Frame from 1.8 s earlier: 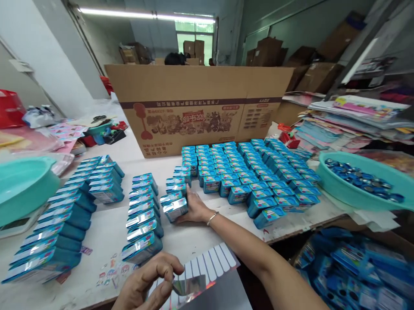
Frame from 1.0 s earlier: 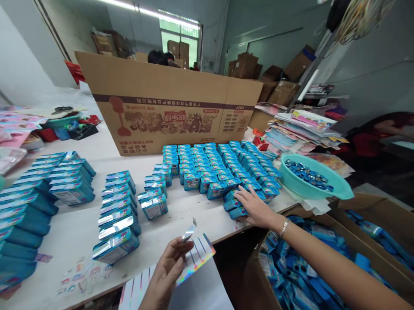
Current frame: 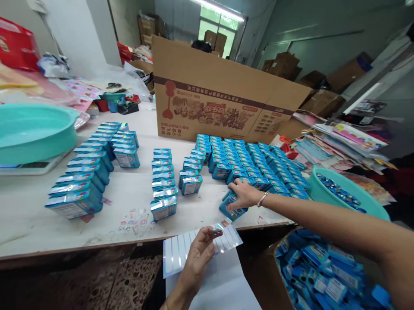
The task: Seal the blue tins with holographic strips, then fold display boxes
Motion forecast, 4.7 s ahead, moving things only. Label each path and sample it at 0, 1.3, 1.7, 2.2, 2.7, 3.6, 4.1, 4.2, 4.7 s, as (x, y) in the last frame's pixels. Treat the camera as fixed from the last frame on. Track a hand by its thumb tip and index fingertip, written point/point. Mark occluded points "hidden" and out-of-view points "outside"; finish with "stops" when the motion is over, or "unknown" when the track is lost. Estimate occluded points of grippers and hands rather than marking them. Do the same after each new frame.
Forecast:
holographic sticker sheet: (201, 248) (201, 248) (201, 248) (201, 248) (201, 248) (201, 248) (201, 248) (201, 248) (215, 262)
bunch of three blue tins: (233, 205) (221, 196) (218, 195) (217, 192) stops
holographic strip: (217, 230) (202, 190) (215, 170) (232, 189) (226, 197) (215, 189) (219, 187) (219, 187) hidden
left hand: (212, 243)/(214, 230) (201, 203)/(197, 194) (219, 168)/(215, 170) (208, 182)/(222, 193) (221, 194)/(220, 201) (213, 187)/(210, 196) (208, 198)/(203, 196) (204, 208)/(200, 203) (191, 277)/(182, 269)
right hand: (228, 211)/(227, 189) (226, 194)/(224, 189) (222, 188)/(217, 191) (248, 186)/(231, 185) (235, 193)/(238, 204) (218, 183)/(222, 188) (234, 183)/(229, 175) (240, 192)/(235, 185) (243, 268)/(239, 264)

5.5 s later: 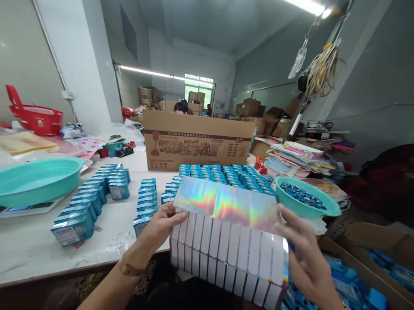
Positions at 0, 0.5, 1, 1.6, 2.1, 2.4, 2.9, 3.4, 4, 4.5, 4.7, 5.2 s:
holographic sticker sheet: (230, 237) (212, 229) (191, 250) (188, 251) (186, 248) (193, 253) (197, 259) (199, 255) (196, 248) (194, 244) (194, 244) (200, 240)
left hand: (188, 213)/(186, 214) (181, 237)/(183, 234) (183, 238)/(188, 252) (178, 239)/(180, 245) (171, 241)/(173, 241) (179, 252)/(183, 244) (181, 253)/(183, 260) (187, 247)/(189, 248) (187, 236)/(194, 248) (186, 236)/(197, 240) (186, 235)/(196, 240) (186, 236)/(196, 237)
right hand: (281, 245)/(274, 225) (250, 223)/(253, 205) (212, 242)/(210, 222) (182, 242)/(176, 239) (187, 241)/(182, 235) (192, 241)/(189, 241) (197, 248)/(193, 251) (203, 244)/(200, 251) (189, 241)/(180, 231) (189, 239)/(181, 234) stops

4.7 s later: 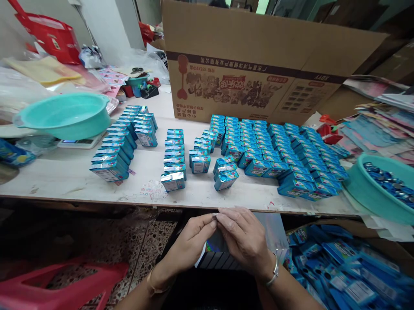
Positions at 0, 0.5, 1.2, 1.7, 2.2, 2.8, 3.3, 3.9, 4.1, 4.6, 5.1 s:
holographic sticker sheet: (236, 245) (244, 242) (244, 241) (244, 241) (241, 241) (233, 234) (239, 236) (238, 233) (234, 233) (240, 235) (237, 233)
left hand: (221, 221)/(233, 228) (221, 221)/(232, 220) (221, 219)/(233, 217) (220, 216)/(231, 220) (215, 209)/(219, 229) (214, 210)/(214, 195) (217, 213)/(215, 196) (213, 207)/(213, 193) (214, 209)/(214, 192) (212, 205)/(211, 191) (214, 204)/(212, 189)
right hand: (224, 225)/(214, 218) (226, 223)/(216, 217) (227, 226)/(216, 217) (225, 225)/(216, 216) (224, 225)/(214, 225) (221, 225)/(217, 211) (229, 222)/(220, 218) (230, 232)/(220, 226) (233, 221)/(228, 211) (233, 224)/(226, 218) (232, 223)/(226, 210)

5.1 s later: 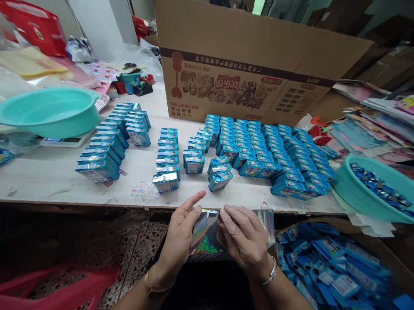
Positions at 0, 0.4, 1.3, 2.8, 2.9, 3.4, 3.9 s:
holographic sticker sheet: (230, 235) (228, 234) (228, 233) (222, 222) (227, 231) (229, 231) (224, 228)
left hand: (207, 206)/(206, 190) (205, 205)/(203, 191) (206, 205)/(205, 190) (203, 195)/(203, 183) (211, 199)/(211, 187) (213, 198)/(214, 187) (214, 195)/(215, 184)
right hand: (225, 225)/(219, 212) (225, 225)/(217, 213) (226, 224)/(218, 213) (242, 230)/(245, 213) (229, 214)/(230, 197) (224, 223)/(226, 224) unknown

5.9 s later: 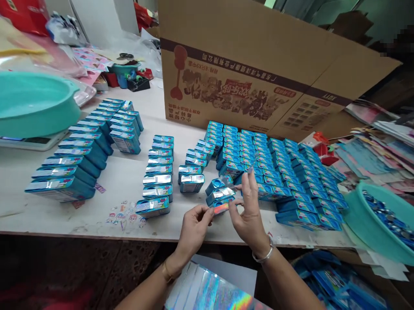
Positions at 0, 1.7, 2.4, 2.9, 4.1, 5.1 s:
bunch of three blue tins: (219, 195) (225, 204) (228, 207) (228, 207) (229, 194) (221, 181)
bunch of three blue tins: (265, 191) (265, 191) (265, 191) (265, 191) (262, 189) (256, 199)
holographic strip: (221, 208) (226, 212) (229, 214) (229, 214) (233, 201) (228, 185)
holographic strip: (228, 181) hidden (227, 193) (225, 191) (224, 182) (217, 167)
left hand: (217, 208)/(213, 220) (222, 197)/(220, 193) (220, 190)/(218, 200) (218, 191)/(216, 201) (233, 206)/(218, 175) (243, 209)/(237, 187)

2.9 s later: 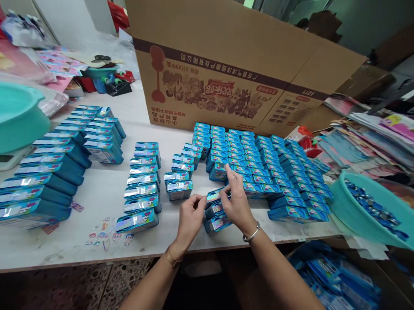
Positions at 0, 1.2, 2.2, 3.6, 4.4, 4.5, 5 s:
bunch of three blue tins: (217, 213) (219, 198) (209, 185) stops
bunch of three blue tins: (254, 190) (252, 190) (247, 200) (238, 207) (240, 212) stops
holographic strip: (219, 220) (224, 205) (217, 189) stops
holographic strip: (214, 196) (214, 186) (205, 171) stops
holographic strip: hidden hidden hidden hidden (267, 242) (255, 249) (249, 236)
left hand: (207, 197)/(206, 207) (225, 210)/(206, 179) (235, 211)/(227, 189) (230, 204)/(224, 194) (219, 243)/(232, 231) (216, 233)/(244, 244) (248, 237)/(238, 243)
right hand: (224, 190)/(226, 164) (253, 192)/(256, 174) (256, 204)/(281, 186) (245, 208)/(267, 192) (304, 269)/(288, 222) (298, 267)/(272, 224) (264, 238)/(268, 215)

